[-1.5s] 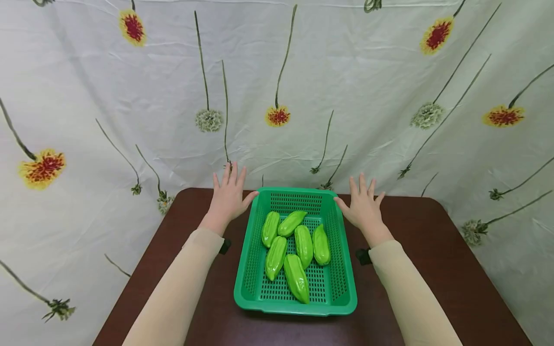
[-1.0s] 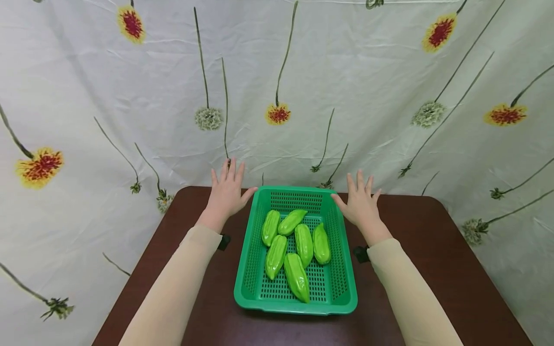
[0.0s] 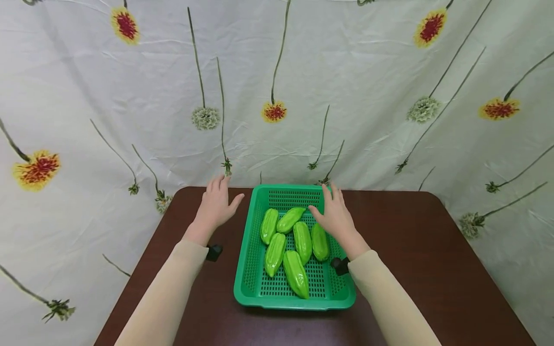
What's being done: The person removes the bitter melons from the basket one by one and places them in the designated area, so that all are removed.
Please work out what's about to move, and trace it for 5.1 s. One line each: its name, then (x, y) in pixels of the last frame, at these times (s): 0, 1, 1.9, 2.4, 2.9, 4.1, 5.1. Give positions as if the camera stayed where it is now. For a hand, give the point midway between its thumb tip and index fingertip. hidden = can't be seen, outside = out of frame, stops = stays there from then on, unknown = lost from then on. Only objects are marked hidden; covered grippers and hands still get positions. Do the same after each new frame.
green bitter melon: (319, 241) (319, 241) (318, 236) (317, 235) (318, 225) (354, 202) (358, 226)
left hand: (226, 185) (235, 217) (239, 229) stops
right hand: (306, 195) (302, 222) (304, 237) (306, 238) (307, 228) (349, 204) (352, 228)

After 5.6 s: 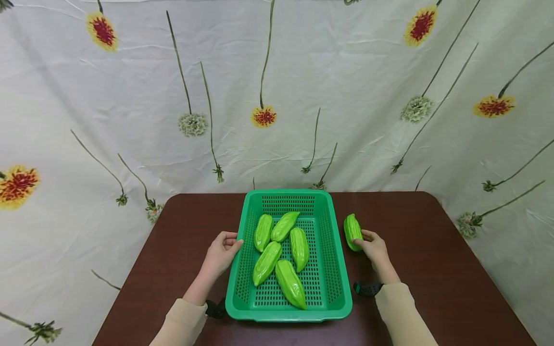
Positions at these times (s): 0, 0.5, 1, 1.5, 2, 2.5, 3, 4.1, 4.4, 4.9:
green bitter melon: (299, 248) (299, 248) (299, 248) (299, 248) (299, 248) (299, 248) (299, 248) (299, 249) (299, 245) (301, 228)
right hand: (347, 235) (348, 235) (353, 229) (346, 195) (315, 190) (294, 207) (288, 219) (288, 241) (287, 237) (291, 219)

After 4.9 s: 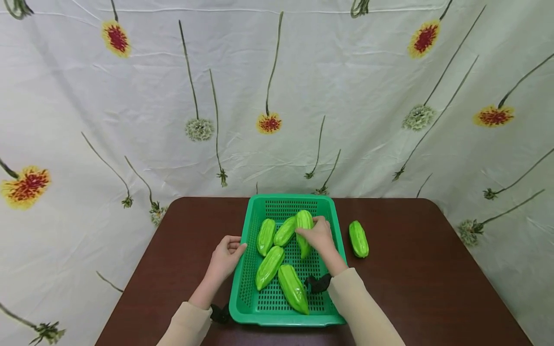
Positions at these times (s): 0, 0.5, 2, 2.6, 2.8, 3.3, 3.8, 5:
green bitter melon: (305, 233) (321, 212) (382, 230) (376, 239) (374, 241) (372, 241) (372, 241) hidden
right hand: (294, 223) (312, 205) (373, 225) (368, 232) (366, 233) (364, 234) (365, 234) (328, 195)

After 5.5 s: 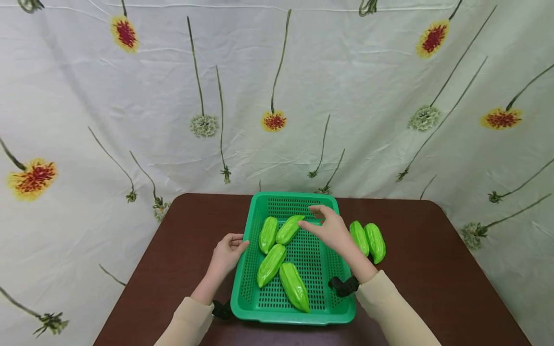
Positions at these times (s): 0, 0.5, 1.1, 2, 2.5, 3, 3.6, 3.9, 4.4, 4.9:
green bitter melon: (293, 286) (293, 286) (293, 286) (295, 287) (296, 282) (297, 268) (308, 238) (320, 226) (350, 214) (380, 221)
right hand: (292, 215) (277, 239) (275, 261) (277, 275) (277, 272) (279, 258) (292, 225) (306, 212) (338, 201) (368, 207)

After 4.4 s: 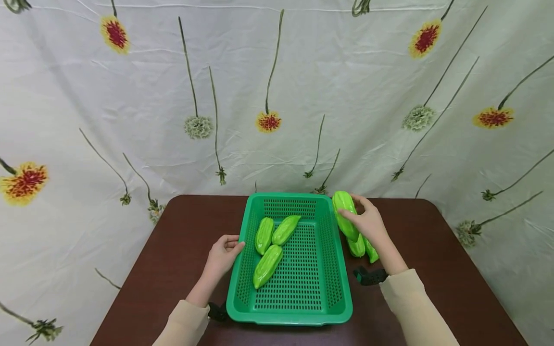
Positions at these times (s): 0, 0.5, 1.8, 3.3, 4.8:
green bitter melon: (345, 214) (375, 221) (388, 247) stops
right hand: (334, 201) (364, 206) (380, 236) (365, 205) (278, 214)

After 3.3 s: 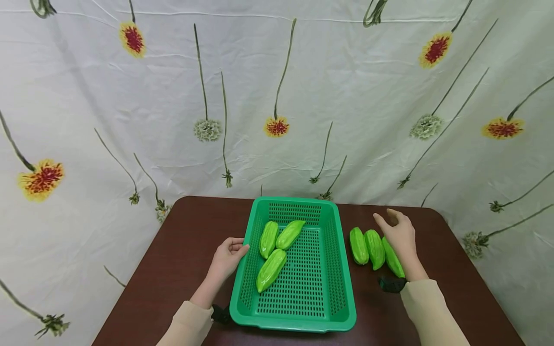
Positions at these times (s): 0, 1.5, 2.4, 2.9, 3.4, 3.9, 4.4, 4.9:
green bitter melon: (271, 270) (271, 270) (271, 270) (271, 270) (270, 270) (268, 271) (268, 270) (274, 254)
right hand: (370, 211) (283, 217) (264, 247) (261, 259) (263, 265) (265, 264) (265, 265) (272, 252)

